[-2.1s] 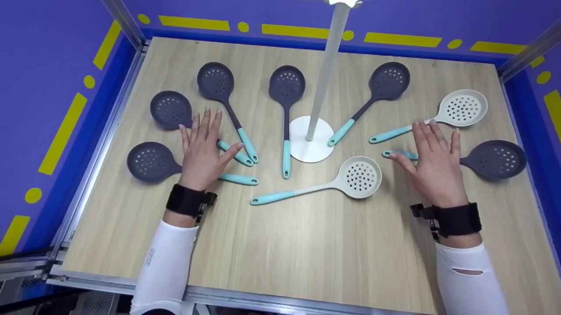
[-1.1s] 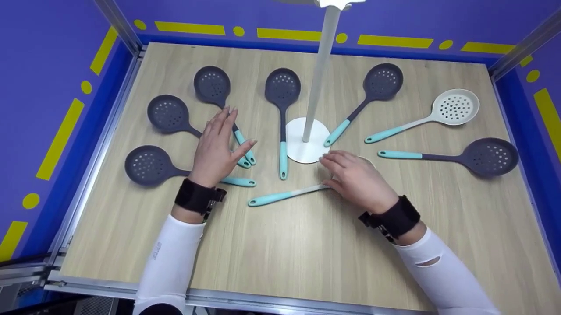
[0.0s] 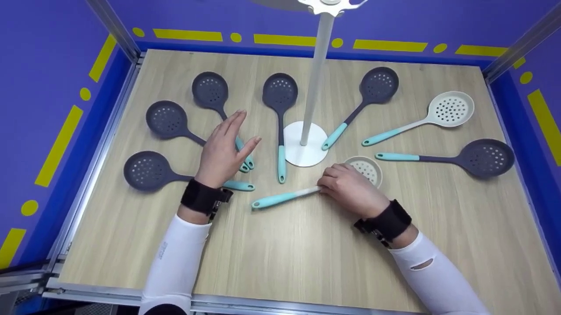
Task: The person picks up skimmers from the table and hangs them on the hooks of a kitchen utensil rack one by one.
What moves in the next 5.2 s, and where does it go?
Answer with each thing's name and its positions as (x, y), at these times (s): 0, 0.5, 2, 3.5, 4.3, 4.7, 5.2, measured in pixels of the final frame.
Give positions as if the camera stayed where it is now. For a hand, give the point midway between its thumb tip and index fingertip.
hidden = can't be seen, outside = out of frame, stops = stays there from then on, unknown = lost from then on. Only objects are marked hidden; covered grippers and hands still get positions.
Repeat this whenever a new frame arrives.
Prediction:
white skimmer with teal handle: (323, 187) (343, 165) (387, 92) (360, 97) (347, 97) stops
left hand: (256, 129) (258, 126) (312, 121) stops
right hand: (322, 191) (347, 169) (390, 109) (359, 113) (344, 118) stops

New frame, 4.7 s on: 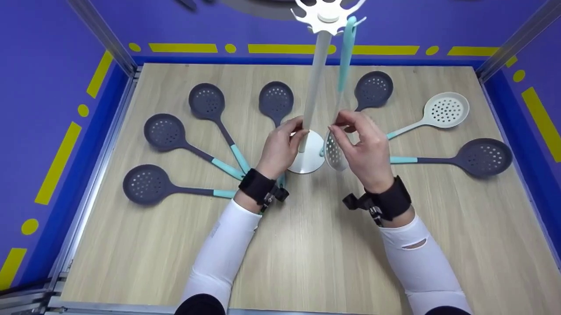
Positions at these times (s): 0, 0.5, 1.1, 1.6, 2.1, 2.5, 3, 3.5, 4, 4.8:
white skimmer with teal handle: (339, 103) (338, 102) (335, 102) (327, 98) (330, 98) (333, 98) (333, 98) (334, 98) (334, 84) (334, 84)
right hand: (337, 125) (336, 125) (334, 124) (330, 126) (330, 125) (332, 125) (337, 123) (341, 121) (344, 119) (354, 115)

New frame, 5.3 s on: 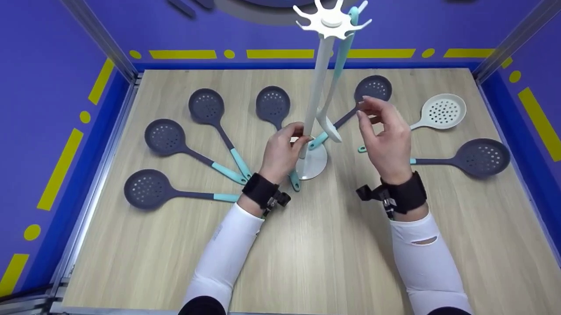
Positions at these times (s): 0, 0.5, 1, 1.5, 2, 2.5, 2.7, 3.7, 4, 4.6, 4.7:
dark gray skimmer with teal handle: (355, 111) (355, 111) (355, 111) (355, 111) (351, 111) (352, 113) (352, 115) (377, 92) (379, 81) (378, 76) (375, 75)
right hand: (365, 110) (376, 105) (365, 110) (352, 114) (351, 117) (351, 119) (352, 120) (375, 101) (376, 91) stops

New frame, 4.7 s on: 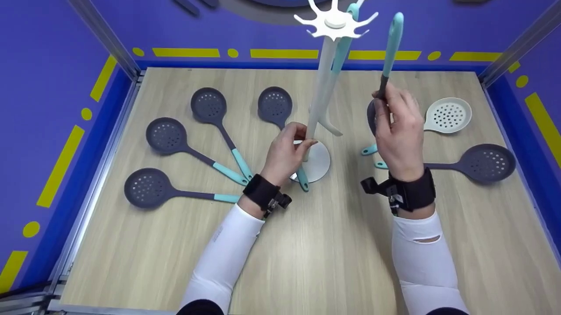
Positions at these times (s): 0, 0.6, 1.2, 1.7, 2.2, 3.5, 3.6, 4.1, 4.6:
dark gray skimmer with teal handle: (384, 82) (382, 80) (375, 84) (371, 86) (366, 89) (353, 94) stops
right hand: (379, 95) (383, 92) (377, 94) (372, 97) (365, 102) (349, 112) stops

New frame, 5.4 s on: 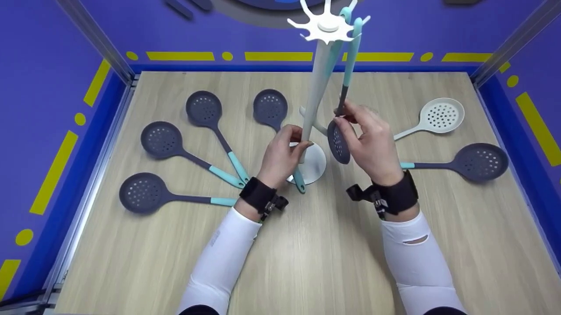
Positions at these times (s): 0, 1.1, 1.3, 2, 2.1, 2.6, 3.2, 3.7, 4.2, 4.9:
right hand: (342, 114) (341, 114) (341, 114) (340, 114) (340, 115) (341, 114) (342, 113) (349, 109) (363, 111) (383, 120)

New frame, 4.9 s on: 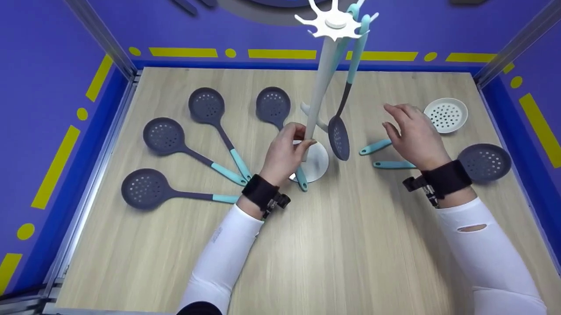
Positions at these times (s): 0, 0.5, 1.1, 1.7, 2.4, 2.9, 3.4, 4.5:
white skimmer with teal handle: (419, 129) (419, 129) (417, 131) (417, 131) (416, 128) (411, 125) (404, 116) (397, 111)
right hand: (387, 119) (402, 130) (409, 138) (408, 138) (407, 133) (404, 128) (402, 121) (396, 115)

